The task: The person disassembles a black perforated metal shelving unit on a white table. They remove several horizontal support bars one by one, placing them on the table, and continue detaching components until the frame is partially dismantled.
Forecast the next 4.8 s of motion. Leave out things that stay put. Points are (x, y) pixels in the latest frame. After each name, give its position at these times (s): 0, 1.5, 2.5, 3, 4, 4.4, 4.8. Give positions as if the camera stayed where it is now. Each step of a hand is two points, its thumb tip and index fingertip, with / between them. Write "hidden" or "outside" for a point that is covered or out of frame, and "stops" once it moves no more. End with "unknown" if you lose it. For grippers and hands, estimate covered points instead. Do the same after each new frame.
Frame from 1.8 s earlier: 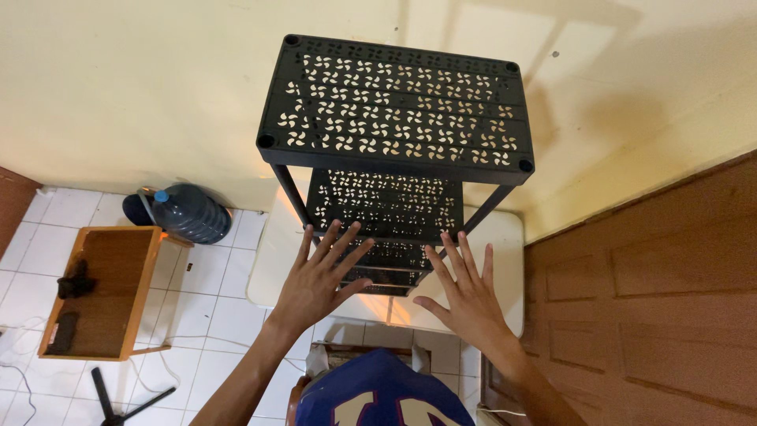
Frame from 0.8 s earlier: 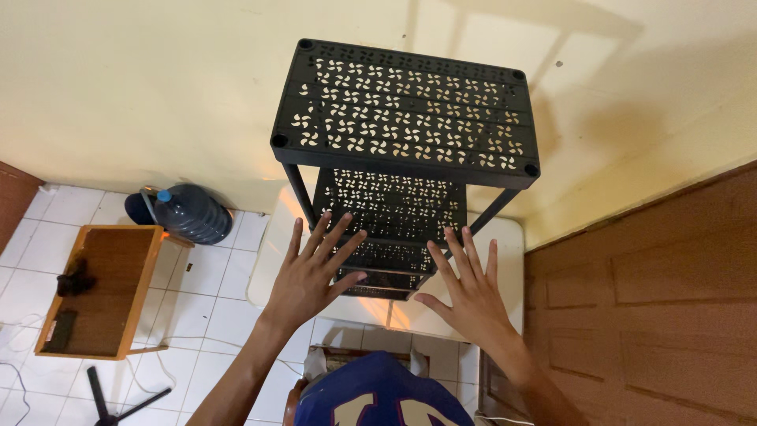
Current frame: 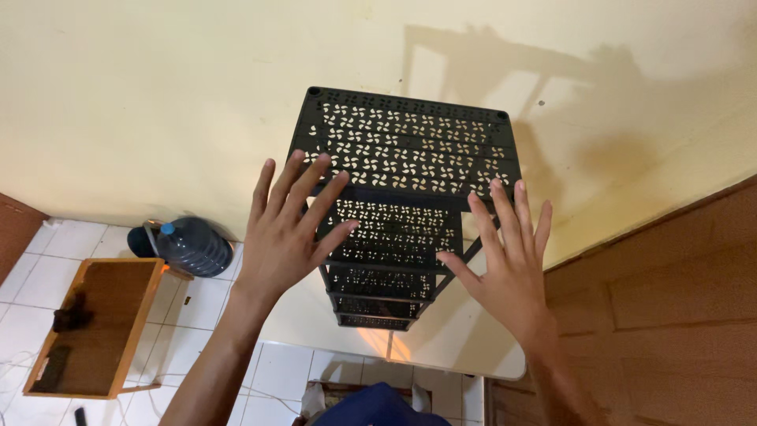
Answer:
black perforated shelving unit: (396, 213) (392, 232) (370, 244) (366, 251) (397, 249) (401, 254) (403, 256)
left hand: (353, 223)/(342, 175) (312, 227)/(301, 200) (299, 277)/(282, 246) (296, 278)/(289, 249) (283, 264)/(270, 259) (290, 265)/(282, 260) (297, 267)/(293, 258)
right hand: (441, 254)/(474, 197) (494, 235)/(472, 243) (363, 262)/(374, 256) (354, 279)/(359, 264) (354, 275)/(350, 263) (346, 280)/(347, 272) (345, 279)/(346, 272)

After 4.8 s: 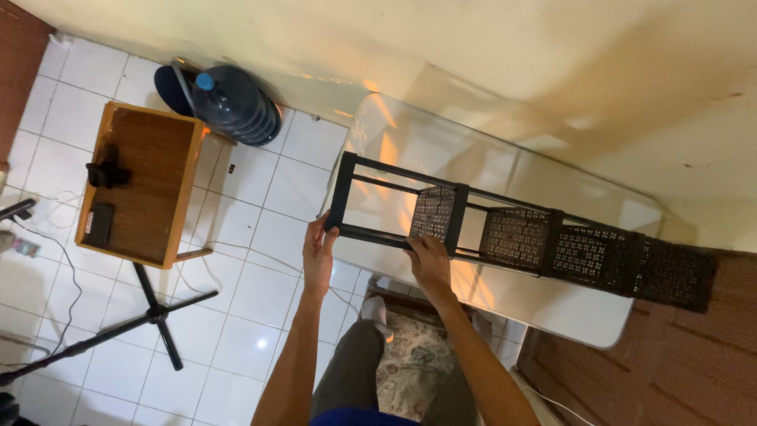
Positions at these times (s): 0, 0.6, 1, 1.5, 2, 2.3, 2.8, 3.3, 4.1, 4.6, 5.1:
black perforated shelving unit: (509, 237) (508, 226) (532, 235) (531, 237) (525, 238) (524, 243) (539, 247) (553, 235) (535, 225) (555, 210) (568, 203)
left hand: (337, 229)/(330, 212) (332, 225)/(330, 213) (328, 232)/(322, 220) (340, 235)/(334, 220) (355, 242)/(338, 229) (363, 244)/(347, 228) (437, 274)/(434, 246) (509, 278)/(509, 258) (552, 270)/(549, 258) (574, 254)/(572, 241) (584, 254)/(587, 238)
right hand: (405, 250)/(408, 239) (402, 243)/(403, 231) (409, 251)/(408, 237) (427, 257)/(423, 241) (425, 256)/(431, 244) (428, 260)/(438, 252) (445, 278)/(457, 262) (575, 276)/(599, 271) (622, 266)/(623, 264) (657, 238)/(660, 235) (641, 242)/(679, 245)

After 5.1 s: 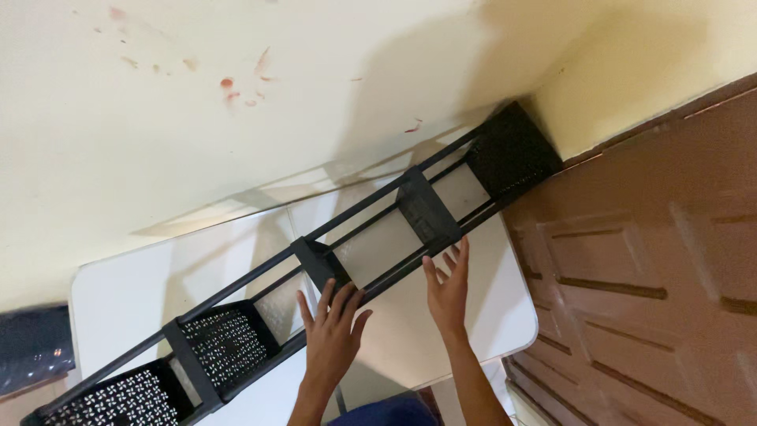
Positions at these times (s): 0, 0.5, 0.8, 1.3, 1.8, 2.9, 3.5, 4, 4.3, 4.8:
black perforated shelving unit: (322, 267) (318, 270) (317, 288) (317, 288) (314, 320) (303, 314) (307, 318) (310, 316) (314, 311) (309, 315)
black support bar: outside outside outside outside (244, 411) (247, 409) (259, 417) (269, 417) (275, 407) (265, 423)
left hand: (366, 314)/(359, 294) (359, 311)/(352, 290) (331, 334)/(320, 312) outside/(168, 422) outside outside outside outside outside outside
right hand: (423, 258)/(465, 235) (412, 263)/(446, 235) (350, 313)/(355, 284) outside/(203, 416) outside/(214, 423) outside/(206, 424) outside outside outside outside

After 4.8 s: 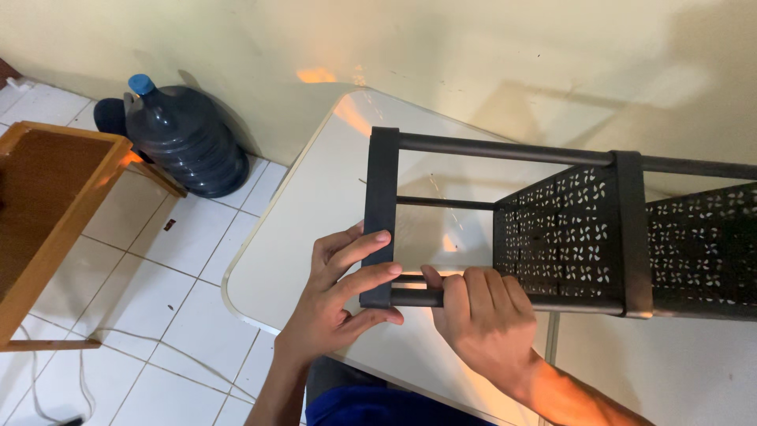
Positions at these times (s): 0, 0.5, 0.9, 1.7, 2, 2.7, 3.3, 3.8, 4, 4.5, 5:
black perforated shelving unit: (574, 234) (570, 233) (564, 233) (571, 234) (570, 237) (569, 233) (570, 230) (570, 229) (559, 222) (556, 227) (545, 227)
black support bar: (509, 302) (497, 296) (488, 286) (502, 297) (502, 304) (502, 300) (500, 300) (491, 270) (491, 270) (490, 252) (503, 241)
left hand: (403, 329)/(399, 271) (396, 324)/(393, 268) (397, 326)/(393, 270) (395, 326)/(393, 271) (397, 328)/(392, 275) (396, 325)/(391, 274) (396, 319)/(391, 269) (360, 283)/(375, 263) (446, 295)/(443, 258) (473, 246)/(459, 275) (485, 277)/(486, 257)
right hand: (428, 266)/(458, 295) (428, 302)/(448, 294) (418, 261)/(439, 289) (434, 301)/(442, 282) (429, 274)/(460, 301) (443, 304)/(452, 282) (432, 296)/(451, 295) (542, 283)/(624, 243) (524, 276)/(586, 242) (511, 276)/(564, 246) (509, 276)/(559, 247)

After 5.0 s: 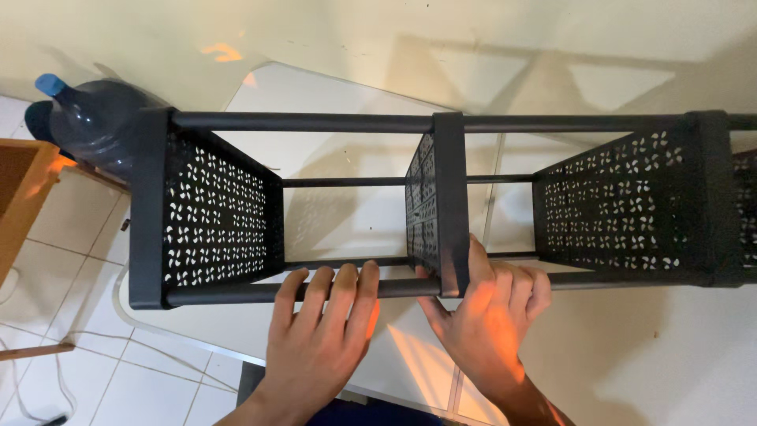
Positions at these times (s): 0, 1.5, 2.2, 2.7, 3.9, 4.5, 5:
left hand: (366, 295)/(362, 273) (378, 252)/(354, 284) (372, 288)/(380, 265) (362, 265)/(362, 262) (380, 303)/(344, 281) (381, 303)/(338, 288) (379, 304)/(346, 279)

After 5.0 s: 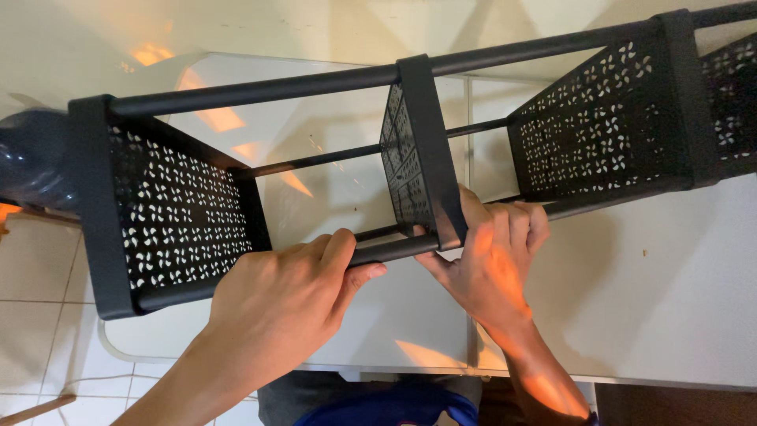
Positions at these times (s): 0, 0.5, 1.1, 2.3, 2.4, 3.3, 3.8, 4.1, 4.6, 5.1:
black perforated shelving unit: (452, 154) (456, 155) (450, 154) (366, 164) (362, 166) (362, 167) (371, 161) (379, 166) (390, 160) (391, 159)
black support bar: (287, 272) (293, 268) (307, 277) (362, 275) (365, 274) (349, 273) (370, 271) (381, 268) (352, 275) (372, 268)
left hand: (376, 274)/(335, 257) (375, 272)/(330, 269) (388, 283)/(348, 270) (235, 322)/(199, 291) (237, 322)/(201, 293) (237, 312)/(203, 289) (243, 318)/(206, 297) (244, 319)/(212, 297) (238, 315)/(205, 293) (240, 320)/(203, 296)
right hand: (412, 229)/(460, 193) (417, 226)/(461, 195) (415, 226)/(463, 190) (266, 276)/(289, 270) (268, 267)/(307, 285) (272, 294)/(278, 273) (272, 273)/(298, 280) (290, 311)/(312, 285) (260, 289)/(256, 271) (275, 313)/(298, 288)

